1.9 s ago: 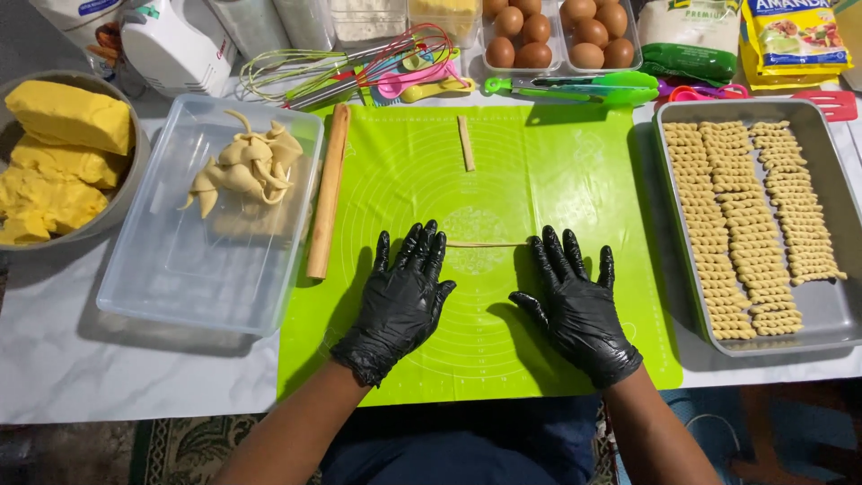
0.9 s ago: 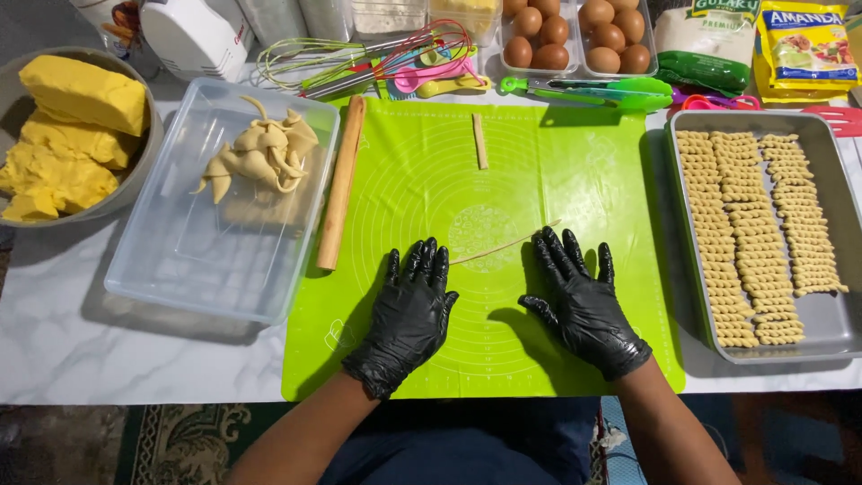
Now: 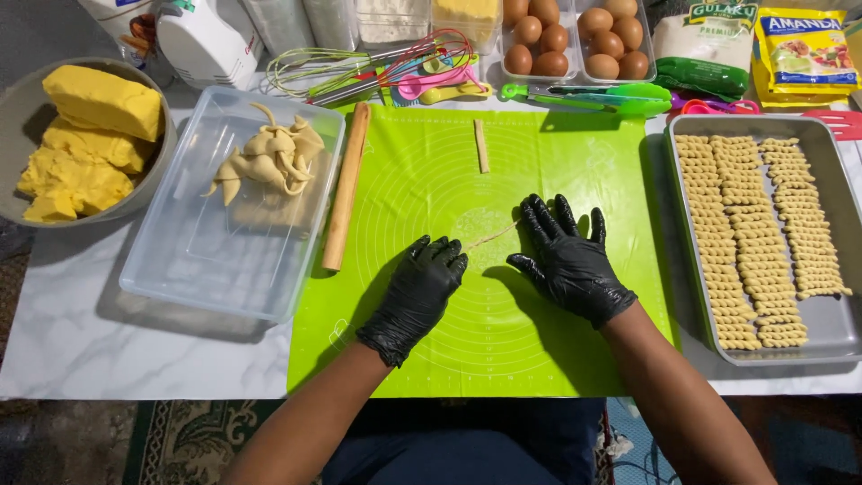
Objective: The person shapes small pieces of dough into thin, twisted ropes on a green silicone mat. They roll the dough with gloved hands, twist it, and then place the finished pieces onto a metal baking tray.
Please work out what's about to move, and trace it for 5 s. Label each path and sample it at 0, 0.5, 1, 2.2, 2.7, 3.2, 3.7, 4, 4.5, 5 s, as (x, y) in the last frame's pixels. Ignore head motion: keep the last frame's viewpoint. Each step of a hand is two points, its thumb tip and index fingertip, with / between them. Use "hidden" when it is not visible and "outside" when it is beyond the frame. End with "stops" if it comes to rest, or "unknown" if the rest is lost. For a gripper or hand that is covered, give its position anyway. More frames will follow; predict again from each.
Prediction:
thin strip of pale dough: (490, 237) (492, 222) (493, 228) (495, 212) (510, 187) (487, 211) (483, 224) (495, 225) (501, 216) (509, 202)
left hand: (450, 273)/(466, 260) (449, 259)/(470, 241) (456, 253)/(450, 230) (444, 232)/(445, 233) (447, 192)/(459, 190) (471, 197)/(471, 192) (479, 201)/(477, 162) (481, 207)/(474, 164) (497, 223)/(498, 188) (479, 214)/(493, 200)
right hand: (508, 260)/(520, 208) (504, 255)/(518, 199) (517, 247)/(525, 202) (542, 190)/(541, 184) (569, 178)/(562, 168) (510, 200)/(502, 190) (494, 217)/(482, 200) (503, 218)/(497, 205) (513, 208)/(514, 200) (536, 202)/(534, 193)

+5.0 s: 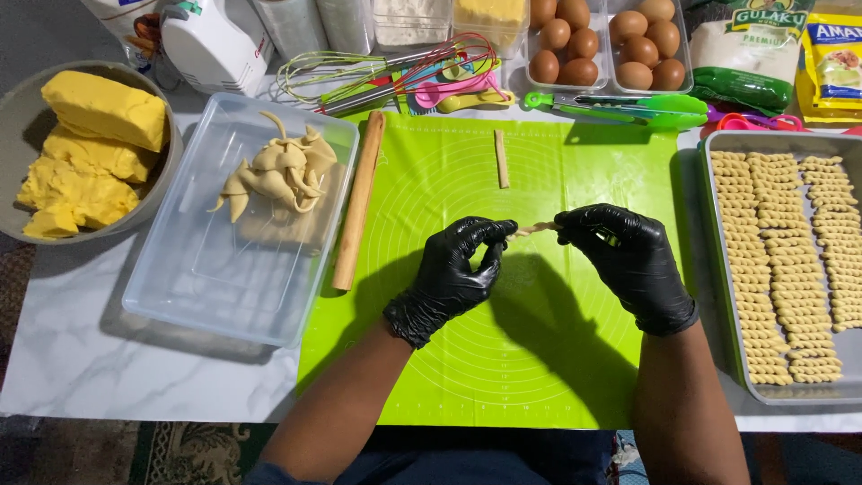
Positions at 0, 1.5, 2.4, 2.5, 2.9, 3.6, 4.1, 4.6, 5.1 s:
thin strip of pale dough: (533, 229) (502, 232) (500, 229) (500, 231) (499, 232) (497, 229) (498, 230) (506, 230) (625, 259)
left hand: (500, 240)/(517, 227) (483, 235)/(468, 241) (477, 235)/(473, 232) (475, 237)/(473, 233) (471, 241)/(472, 237) (471, 241)/(472, 236) (474, 237)/(484, 225) (482, 238)/(485, 231) (591, 263)/(600, 249)
right hand: (563, 230)/(561, 221) (526, 235)/(522, 230) (527, 232)/(525, 225) (525, 236)/(521, 229) (523, 238)/(518, 224) (527, 237)/(522, 227) (522, 234)/(518, 223) (523, 234)/(520, 227) (648, 265)/(649, 257)

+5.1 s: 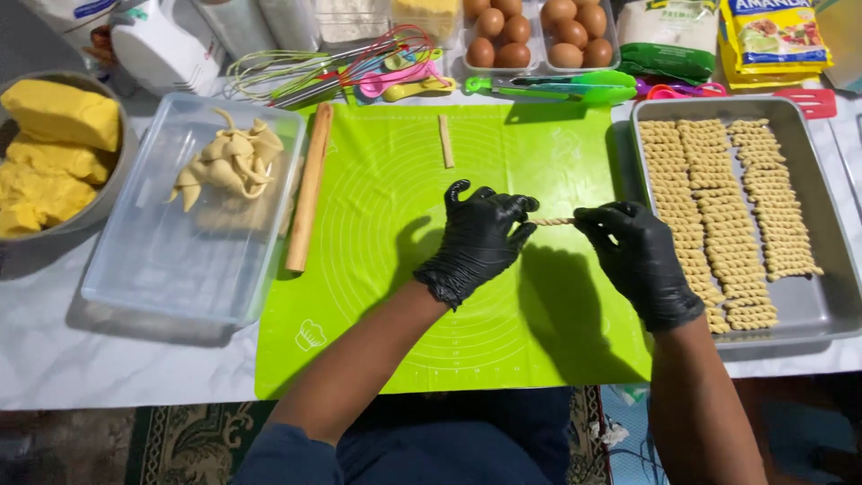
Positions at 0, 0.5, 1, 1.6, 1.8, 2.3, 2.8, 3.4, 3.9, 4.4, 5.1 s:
thin strip of pale dough: (554, 221) (775, 278) (815, 287) (793, 280) stops
thin strip of pale dough: (446, 141) (446, 141) (446, 141) (446, 141) (446, 138) (445, 129) (448, 135) (457, 167) (467, 202) (458, 221) (457, 214)
left hand: (526, 228)/(531, 214) (738, 277)/(745, 268) (765, 286)/(791, 279) (708, 237)/(726, 234) (503, 145)/(482, 118) (450, 148)/(443, 150) (454, 173)/(448, 170) (460, 168)/(457, 165) (453, 193)/(454, 186) (431, 229)/(434, 205) (436, 251)/(444, 211)
right hand: (576, 225)/(575, 217) (800, 287)/(795, 279) (817, 298)/(828, 286) (830, 291)/(835, 277) (778, 280)/(780, 270) (555, 229)/(551, 225) (493, 178)/(489, 162) (476, 194)/(485, 139) (478, 217)/(473, 198) (481, 228)/(478, 211) (474, 248)/(466, 210)

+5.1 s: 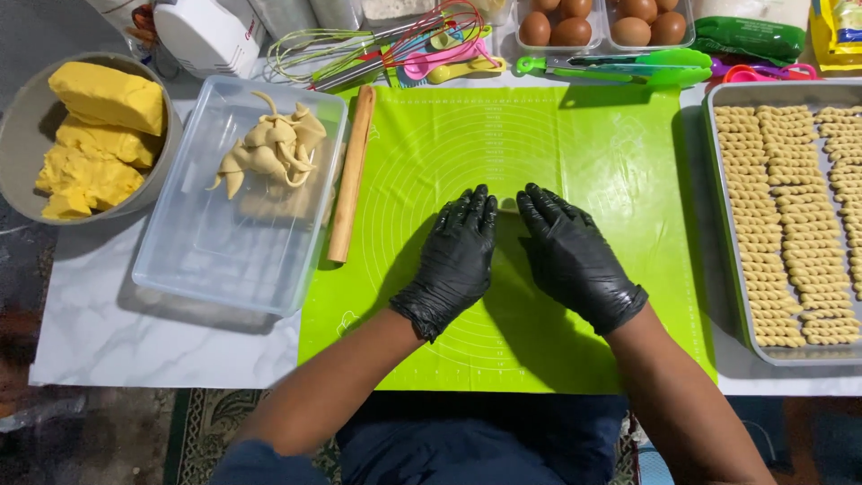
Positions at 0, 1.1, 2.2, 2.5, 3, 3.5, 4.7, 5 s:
left hand: (483, 245)/(492, 203) (485, 266)/(494, 210) (484, 247)/(484, 204) (480, 250)/(480, 207) (498, 255)/(502, 216) (495, 252)/(499, 211) (470, 241)/(470, 195) (476, 246)/(470, 202)
right hand: (523, 243)/(516, 202) (517, 255)/(529, 196) (518, 263)/(527, 205) (515, 269)/(528, 215) (509, 259)/(510, 210) (511, 261)/(517, 207) (550, 263)/(565, 206) (541, 278)/(556, 220)

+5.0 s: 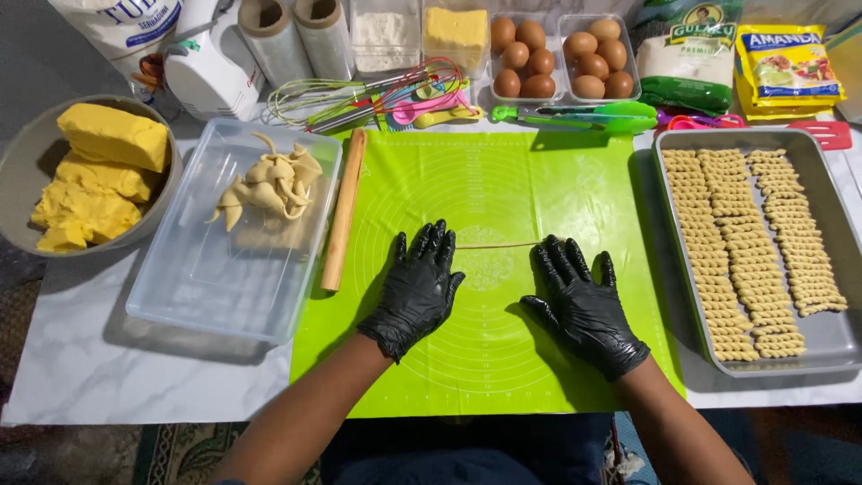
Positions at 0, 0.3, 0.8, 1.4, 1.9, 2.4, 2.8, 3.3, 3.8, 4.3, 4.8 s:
thin strip of pale dough: (494, 245) (493, 249) (488, 234) (497, 247) (490, 236) (489, 233) (492, 240) (490, 231) (494, 235) (489, 235) (488, 225)
left hand: (460, 274)/(454, 234) (448, 298)/(459, 263) (444, 249)/(457, 216) (451, 292)/(465, 276) (436, 280)/(451, 237) (436, 248)/(455, 216) (438, 288)/(457, 252) (435, 247)/(452, 225) (441, 264)/(446, 255) (437, 255)/(436, 251) (431, 256)/(434, 243)
right hand: (521, 303)/(532, 249) (519, 282)/(531, 231) (515, 268)/(527, 219) (517, 267)/(525, 219) (516, 268)/(525, 219) (517, 270)/(525, 221) (516, 271)/(524, 221) (516, 270)/(526, 218) (521, 252)/(530, 205) (539, 216)/(535, 182) (543, 207)/(550, 200)

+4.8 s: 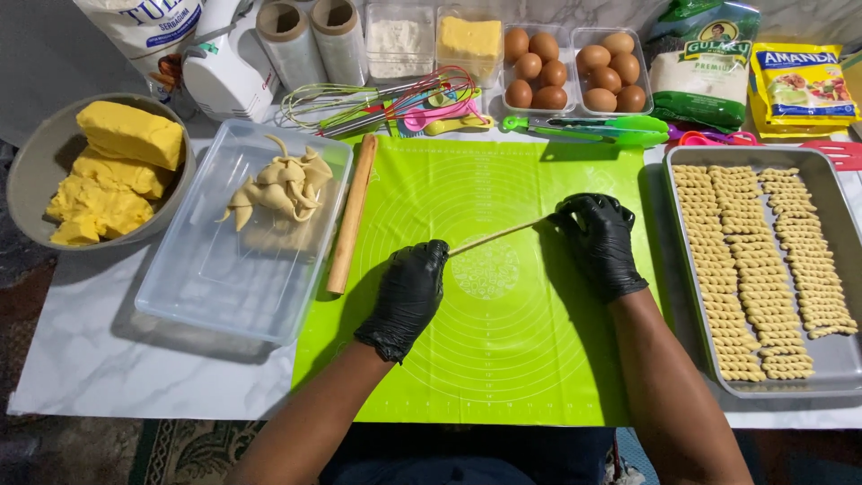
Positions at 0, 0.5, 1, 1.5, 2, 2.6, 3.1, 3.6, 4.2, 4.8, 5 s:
thin strip of pale dough: (496, 234) (502, 231) (505, 256) (517, 264) (524, 261) (522, 248) (498, 246) (491, 244) stops
left hand: (438, 263)/(441, 251) (434, 233)/(446, 223) (493, 240)/(496, 197) (506, 246)/(494, 191) (525, 265)/(517, 232) (500, 256)/(496, 239) (481, 243)/(476, 241) (468, 251)/(465, 251) (466, 244)/(464, 241) (468, 248)/(470, 248) (470, 253)/(471, 256)
right hand: (551, 219)/(558, 212) (562, 211)/(566, 201) (523, 244)/(518, 237) (525, 255)/(522, 240) (539, 244)/(545, 235) (544, 250)/(550, 232) (519, 250)/(518, 240) (518, 252)/(515, 245) (513, 254)/(512, 243) stops

